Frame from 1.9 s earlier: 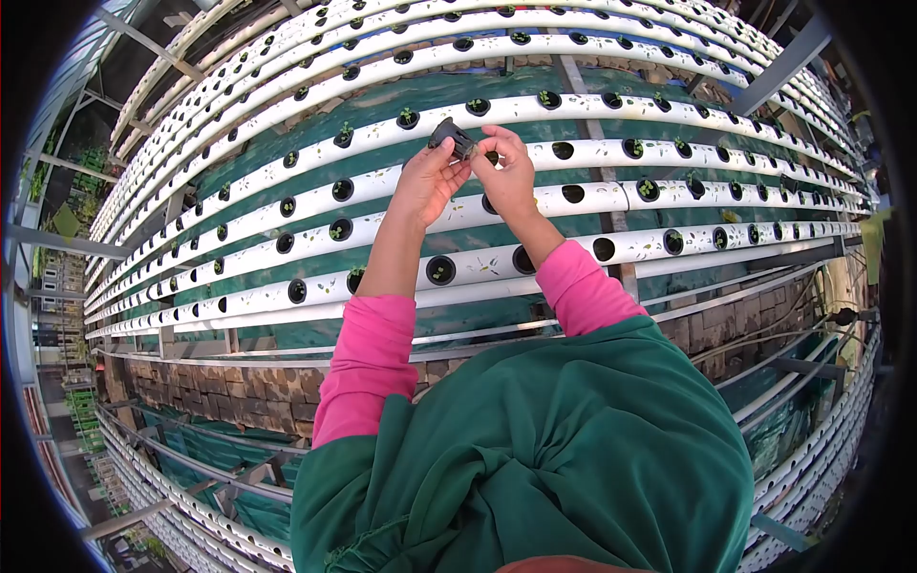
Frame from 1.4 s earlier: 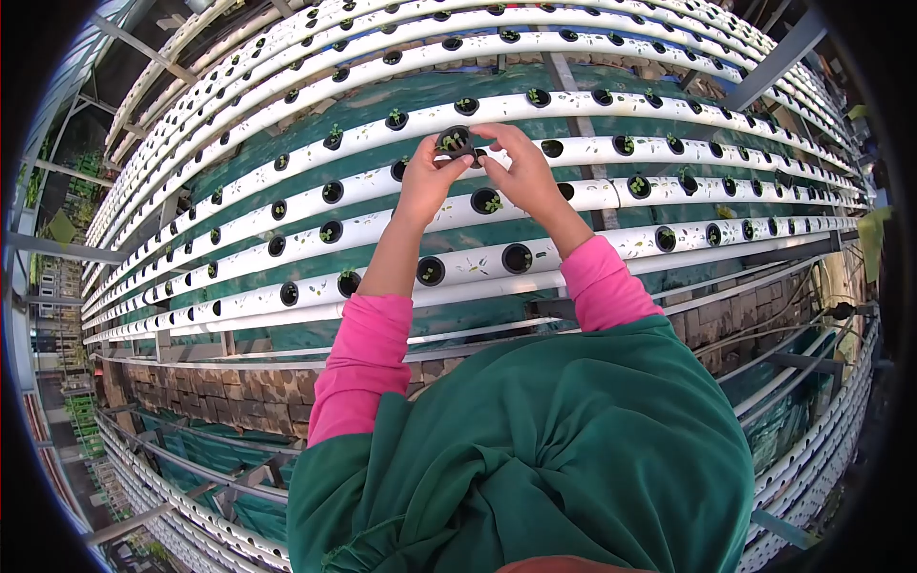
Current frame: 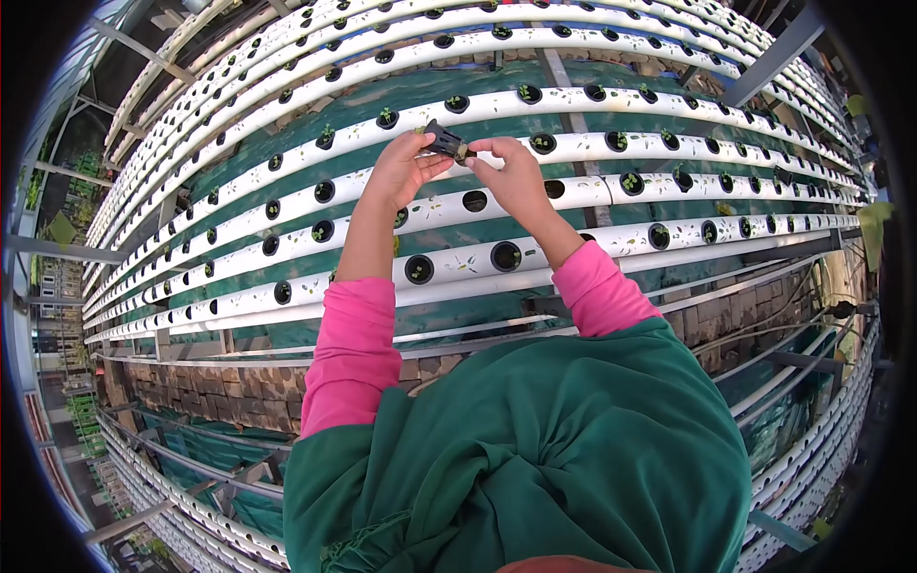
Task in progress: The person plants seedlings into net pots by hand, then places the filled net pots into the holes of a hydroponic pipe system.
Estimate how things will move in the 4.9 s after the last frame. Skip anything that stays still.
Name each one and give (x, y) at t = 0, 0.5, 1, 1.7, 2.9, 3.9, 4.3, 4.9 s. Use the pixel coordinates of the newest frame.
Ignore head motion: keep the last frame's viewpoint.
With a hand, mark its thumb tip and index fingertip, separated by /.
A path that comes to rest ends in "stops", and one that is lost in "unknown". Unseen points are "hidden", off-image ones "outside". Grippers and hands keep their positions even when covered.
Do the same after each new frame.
black net pot with seedling: (444, 140) (447, 139) (458, 144) (523, 151) (552, 186) stops
black net pot with seedling: (506, 256) (506, 256) (506, 256) (506, 256) (506, 254) (345, 197) (324, 208) (339, 204)
left hand: (429, 134)/(436, 135) (434, 133)/(438, 128) (455, 142)/(444, 125) (525, 173)/(510, 135) (464, 202)/(459, 179) (343, 189)/(363, 182) (322, 198)/(340, 192) (340, 199)/(355, 194)
right hand: (472, 161)/(475, 148) (465, 160)/(470, 151) (478, 162)/(485, 146) (539, 167)/(541, 156) (509, 244)/(507, 237) (364, 220)/(375, 207) (347, 220)/(353, 217) (368, 225)/(375, 209)

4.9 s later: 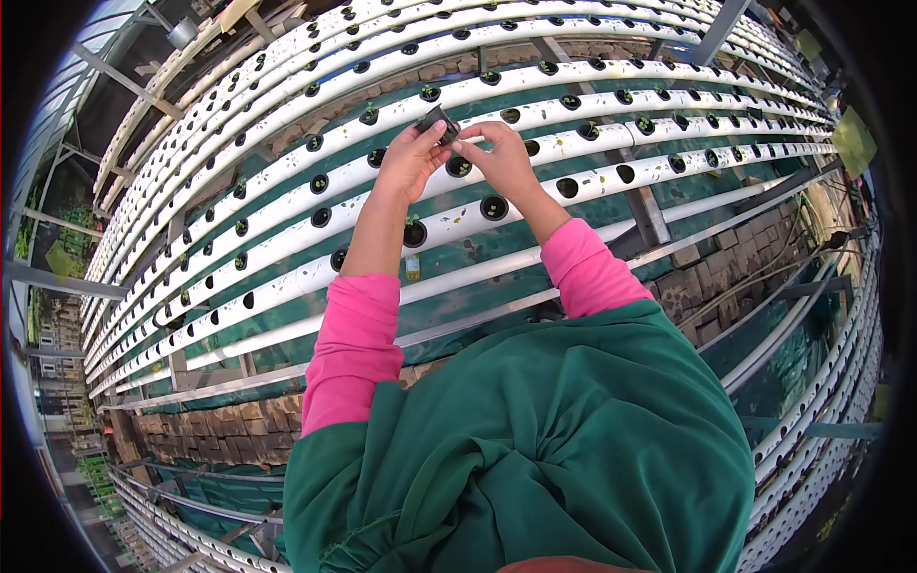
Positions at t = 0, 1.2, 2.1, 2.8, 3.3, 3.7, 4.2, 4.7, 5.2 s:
black net pot with seedling: (438, 126) (617, 149) hidden hidden hidden hidden hidden hidden hidden
black net pot with seedling: (430, 93) (430, 93) (429, 92) (438, 75) (467, 78) (463, 70) (475, 73) (486, 78) (516, 99)
left hand: (440, 121)/(447, 123) (545, 150)/(537, 137) (438, 151)/(416, 135) (436, 151)/(421, 140) (480, 92)/(464, 86) (466, 77)/(458, 79) (474, 82)/(466, 83) (492, 94)/(475, 86) (497, 122)/(476, 109)
right hand: (461, 150)/(465, 137) (615, 153)/(612, 143) (443, 106)/(436, 99) (445, 71)/(446, 74) (477, 86)/(474, 85) (478, 92)/(471, 92) (489, 91)/(489, 91) (515, 81)/(508, 68) (518, 104)/(516, 100)

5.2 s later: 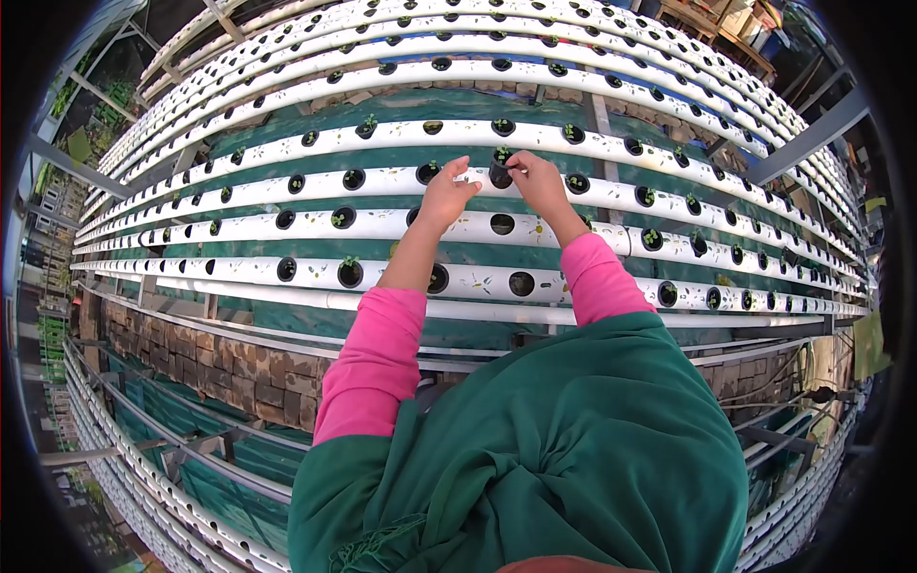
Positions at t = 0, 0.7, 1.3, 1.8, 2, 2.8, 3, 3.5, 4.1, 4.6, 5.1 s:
black net pot with seedling: (427, 173) (428, 173) (417, 146) (407, 143) (406, 146) (427, 155) (467, 179) (505, 219) stops
black net pot with seedling: (423, 220) (423, 220) (423, 220) (423, 220) (423, 220) (423, 220) (423, 220) (423, 220) (412, 192) (396, 176) (403, 193)
left hand: (478, 186)/(465, 161) (409, 180)/(405, 167) (410, 162)/(405, 139) (405, 144)/(401, 140) (403, 147)/(399, 144) (429, 166)/(415, 146) (470, 202)/(463, 166) (438, 198)/(437, 172) (416, 204)/(412, 182) (384, 161)/(390, 157) (400, 192)/(401, 174)
right hand: (511, 171)/(512, 166) (447, 183)/(440, 175) (429, 144)/(428, 138) (409, 173)/(428, 160) (413, 176)/(429, 162) (452, 185)/(456, 168) (482, 200)/(478, 182) (525, 225)/(520, 220) (469, 213)/(472, 204) (401, 200)/(411, 194) (422, 210)/(423, 181)

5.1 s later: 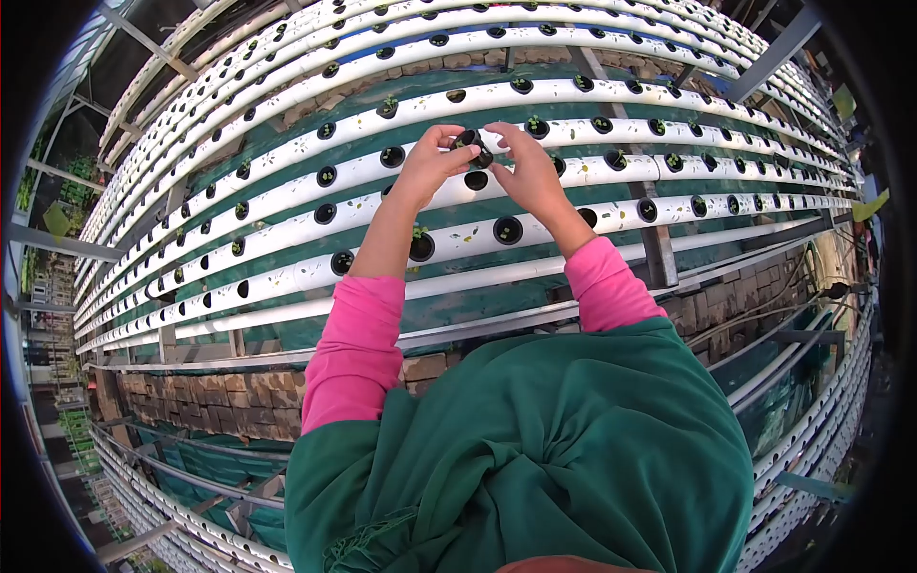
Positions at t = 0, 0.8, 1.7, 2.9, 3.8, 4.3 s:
black net pot with seedling: (473, 149) (597, 212) (592, 215) hidden hidden hidden
left hand: (472, 147)/(462, 133) (593, 224)/(584, 195) (579, 224)/(582, 197) (486, 191)/(467, 170) (419, 262)/(392, 246) (427, 251)/(398, 230)
right hand: (497, 161)/(495, 133) (600, 226)/(606, 219) (594, 228)/(597, 221) (488, 175)/(485, 170) (422, 238)/(419, 234) (463, 211)/(459, 206)

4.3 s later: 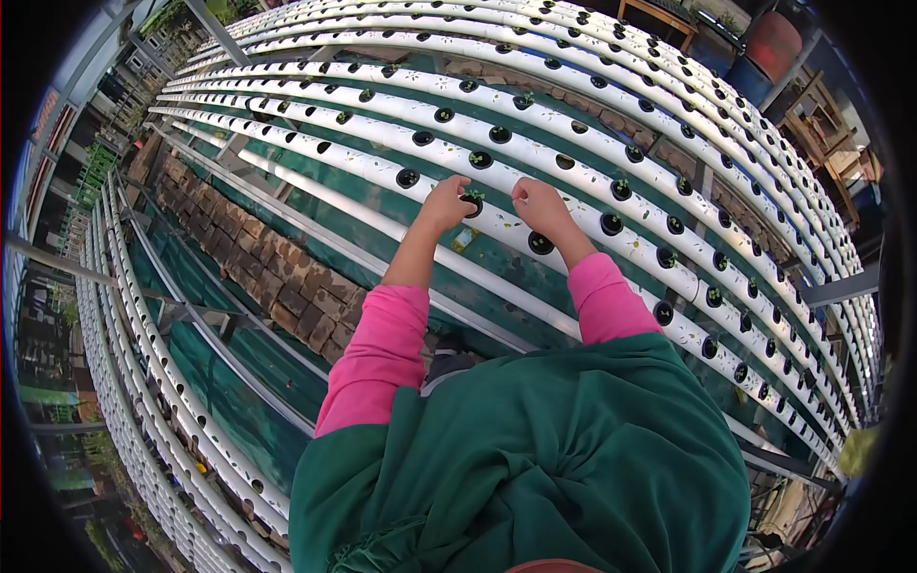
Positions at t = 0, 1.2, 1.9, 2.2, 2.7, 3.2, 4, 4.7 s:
black net pot with seedling: (540, 242) (561, 199) (552, 155) (558, 156) (553, 151) (560, 147) (588, 133) (572, 121)
left hand: (473, 211)/(465, 182) (533, 208)/(544, 186) (551, 161)/(550, 152) (559, 161)/(553, 149) (553, 154)/(548, 145) (562, 158)/(561, 143) (539, 182)/(537, 154) (533, 175)/(528, 155)
right hand: (520, 200)/(519, 196) (556, 208)/(567, 188) (554, 179)/(572, 160) (550, 180)/(573, 150) (550, 174)/(567, 145) (571, 172)/(587, 143) (594, 141)/(597, 136) (567, 122)/(571, 117)

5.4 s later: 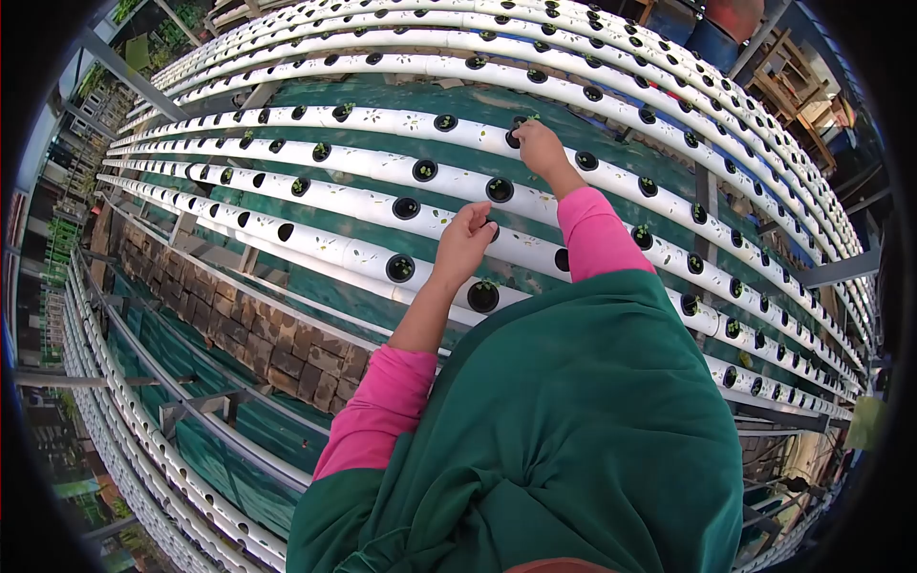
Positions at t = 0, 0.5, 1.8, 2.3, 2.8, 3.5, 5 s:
black net pot with seedling: (517, 135) (519, 169) (576, 209) stops
black net pot with seedling: (500, 189) (500, 189) (500, 189) (500, 185) (554, 187) (568, 259) (569, 262)
black net pot with seedling: (491, 231) (491, 231) (491, 231) (491, 231) (489, 230) (487, 229) (572, 325)
left hand: (494, 225)/(489, 205) (527, 189)/(522, 159) (488, 209)/(479, 186) (488, 247)/(480, 202) (523, 229)/(516, 194) (489, 247)/(488, 210) (574, 316)/(567, 280)
right hand: (522, 139)/(515, 136) (544, 187)/(529, 184) (578, 212)/(577, 201) (508, 190)/(507, 180) (569, 191)/(567, 188) (580, 268)/(578, 257) (590, 326)/(585, 319)

